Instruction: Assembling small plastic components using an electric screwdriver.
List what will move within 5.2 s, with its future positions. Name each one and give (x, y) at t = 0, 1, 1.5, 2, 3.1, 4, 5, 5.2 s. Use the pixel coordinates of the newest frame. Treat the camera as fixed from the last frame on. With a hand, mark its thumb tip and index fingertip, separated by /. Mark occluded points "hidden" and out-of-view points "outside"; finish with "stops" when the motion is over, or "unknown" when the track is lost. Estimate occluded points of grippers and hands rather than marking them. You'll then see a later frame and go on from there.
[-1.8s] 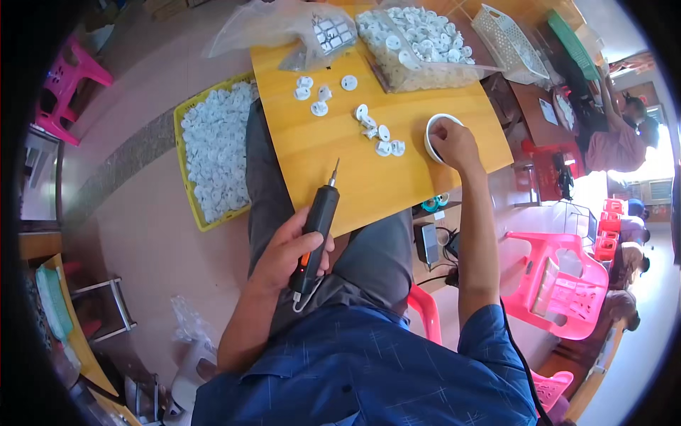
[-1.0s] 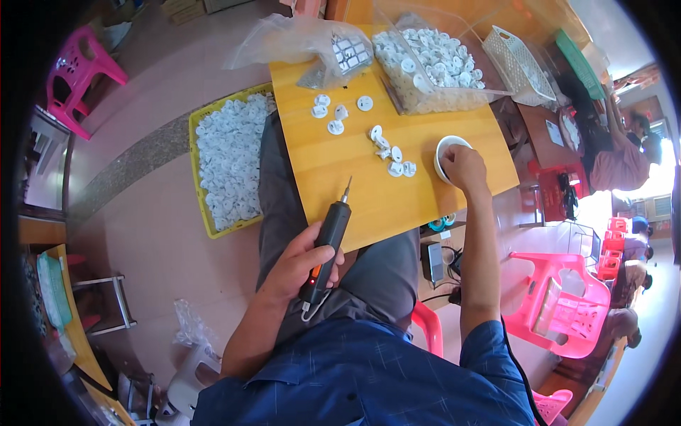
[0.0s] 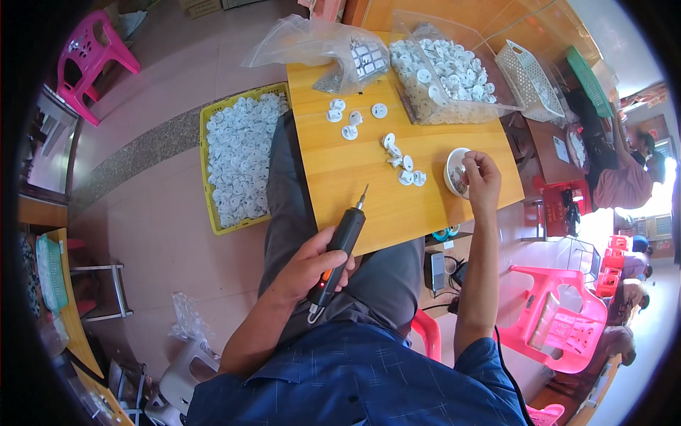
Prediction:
black electric screwdriver: (337, 253) (347, 261) (345, 260) (349, 270) (343, 259) stops
round white plastic component: (406, 178) (406, 178) (406, 178) (406, 178) (406, 178) (404, 182) (402, 190) (395, 193)
left hand: (343, 255)/(353, 233) (356, 275)/(364, 248) (356, 273)/(361, 245) (357, 282)/(369, 251) (354, 271)/(361, 243) stops
right hand: (466, 159)/(465, 159) (396, 179)/(397, 176) (391, 191)/(392, 185) (399, 211)/(401, 205) (415, 181)/(416, 174) (401, 186)/(407, 176) (397, 190)/(396, 181) (389, 193)/(389, 184)

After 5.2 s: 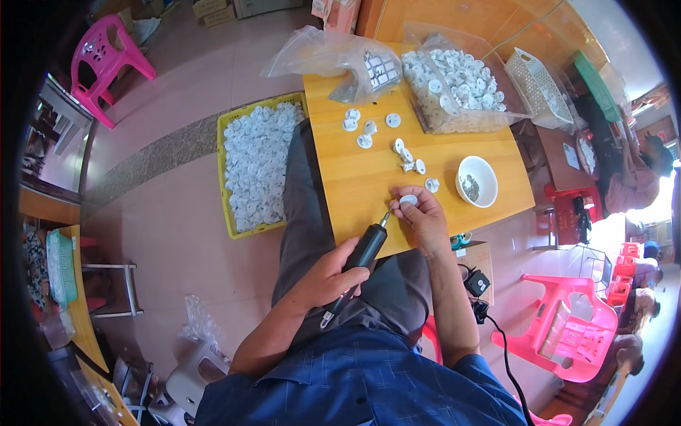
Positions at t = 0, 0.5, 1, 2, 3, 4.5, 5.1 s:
right hand: (402, 201)/(402, 192) (393, 204)/(393, 196) (394, 204)/(394, 196) (398, 198)/(400, 190) (410, 195)/(408, 186) (470, 177)/(470, 173) (463, 175)/(463, 175)

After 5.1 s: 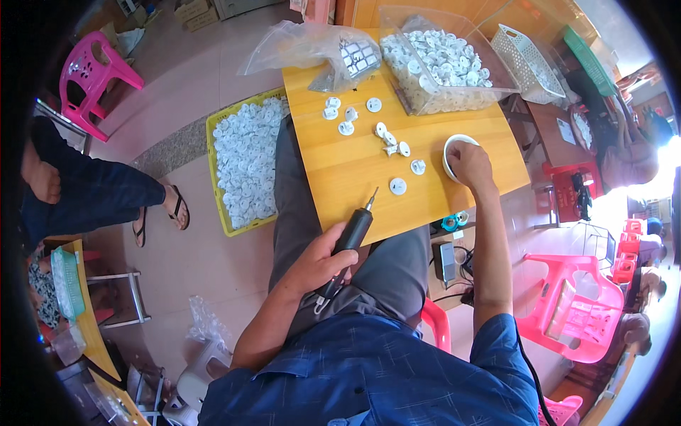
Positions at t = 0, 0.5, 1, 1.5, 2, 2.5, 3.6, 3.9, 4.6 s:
black electric screwdriver: (345, 249) (346, 250) (345, 252) (344, 250) (347, 253) (353, 257) stops
left hand: (356, 257)/(360, 228) (358, 258)/(362, 228) (357, 259)/(362, 228) (356, 258)/(360, 228) (359, 261)/(364, 232) (363, 268)/(369, 238) (366, 273)/(373, 240) (363, 268)/(374, 248) (364, 270)/(375, 248)
right hand: (452, 156)/(452, 155) (450, 154)/(453, 156) (451, 152)/(455, 155) (464, 148)/(466, 150) (430, 164)/(427, 164) (410, 182)/(407, 182) (406, 199)/(406, 196) (401, 195)/(401, 191) (400, 198)/(401, 192)

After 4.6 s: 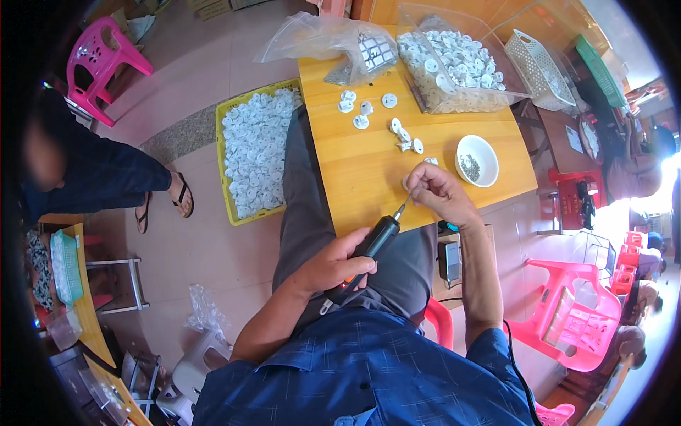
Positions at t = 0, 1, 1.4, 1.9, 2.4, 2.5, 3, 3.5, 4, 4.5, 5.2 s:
black electric screwdriver: (362, 256) (359, 249) (365, 248) (369, 245) stops
left hand: (373, 264)/(384, 242) (370, 257)/(376, 232) (378, 254)/(382, 233) (382, 250)/(386, 230) (383, 248)/(388, 223) (384, 248)/(389, 223) (384, 247)/(389, 222) (384, 246)/(389, 231) (386, 243)/(389, 233) stops
right hand: (412, 194)/(413, 188) (412, 184)/(416, 172) (410, 184)/(414, 180) stops

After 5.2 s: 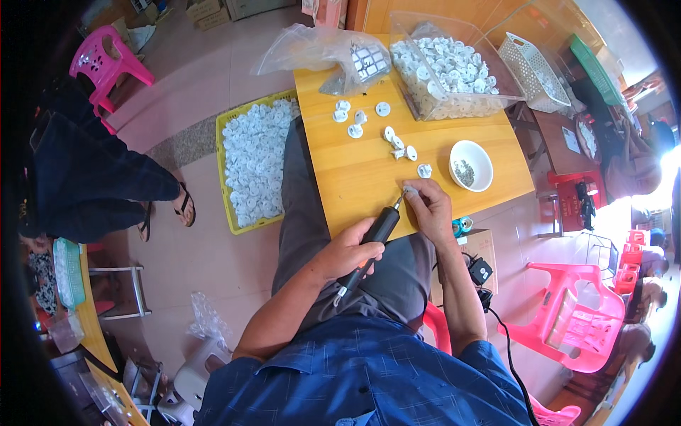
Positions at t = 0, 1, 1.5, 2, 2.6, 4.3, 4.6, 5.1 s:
black electric screwdriver: (367, 247) (337, 251) (330, 255) (308, 246) (297, 249) (360, 257) stops
round white plastic component: (410, 191) (386, 158) (373, 141) stops
left hand: (384, 247)/(386, 236) (343, 251)/(354, 231) (336, 256)/(344, 233) (313, 246)/(317, 219) (302, 250)/(306, 223) (368, 260)/(376, 239) (373, 261)/(381, 239) (374, 263)/(380, 238)
right hand: (409, 193)/(407, 186) (381, 173)/(378, 165) (401, 149)/(399, 134) (376, 183)/(377, 180) (343, 193)/(347, 191) (399, 191)/(396, 183) (407, 187)/(406, 183) (412, 187)/(410, 183)

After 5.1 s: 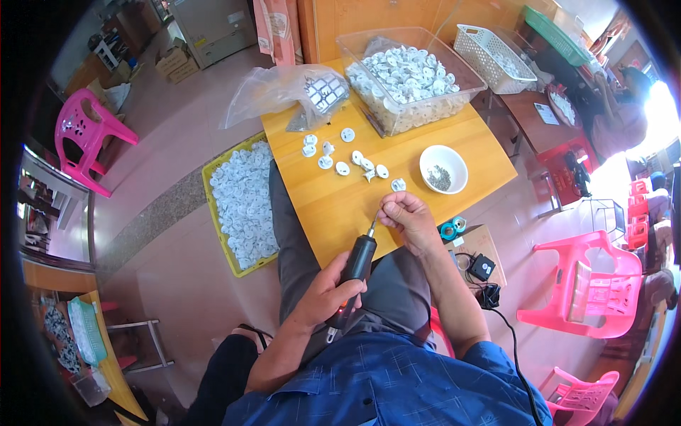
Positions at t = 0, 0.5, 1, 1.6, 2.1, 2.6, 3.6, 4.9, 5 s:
black electric screwdriver: (352, 280) (349, 284) (348, 283) (340, 282) (342, 282) (340, 281) (341, 288) (347, 306) (348, 307)
round white plastic component: (399, 185) (399, 185) (399, 185) (396, 185) (388, 196) (379, 204) (363, 184) hidden hidden
left hand: (362, 284)/(366, 259) (361, 290)/(364, 260) (357, 291)/(358, 257) (350, 290)/(351, 256) (353, 288)/(353, 256) (352, 287)/(351, 256) (350, 294)/(347, 263) (356, 315)/(356, 279) (356, 316)/(357, 280)
right hand: (388, 203)/(386, 200) (383, 214)/(380, 207) (385, 209)/(382, 200) (397, 191)/(396, 181) (391, 196)/(384, 183) (374, 208)/(370, 194) (365, 183)/(357, 178) (461, 210)/(459, 204) (456, 210)/(459, 199)

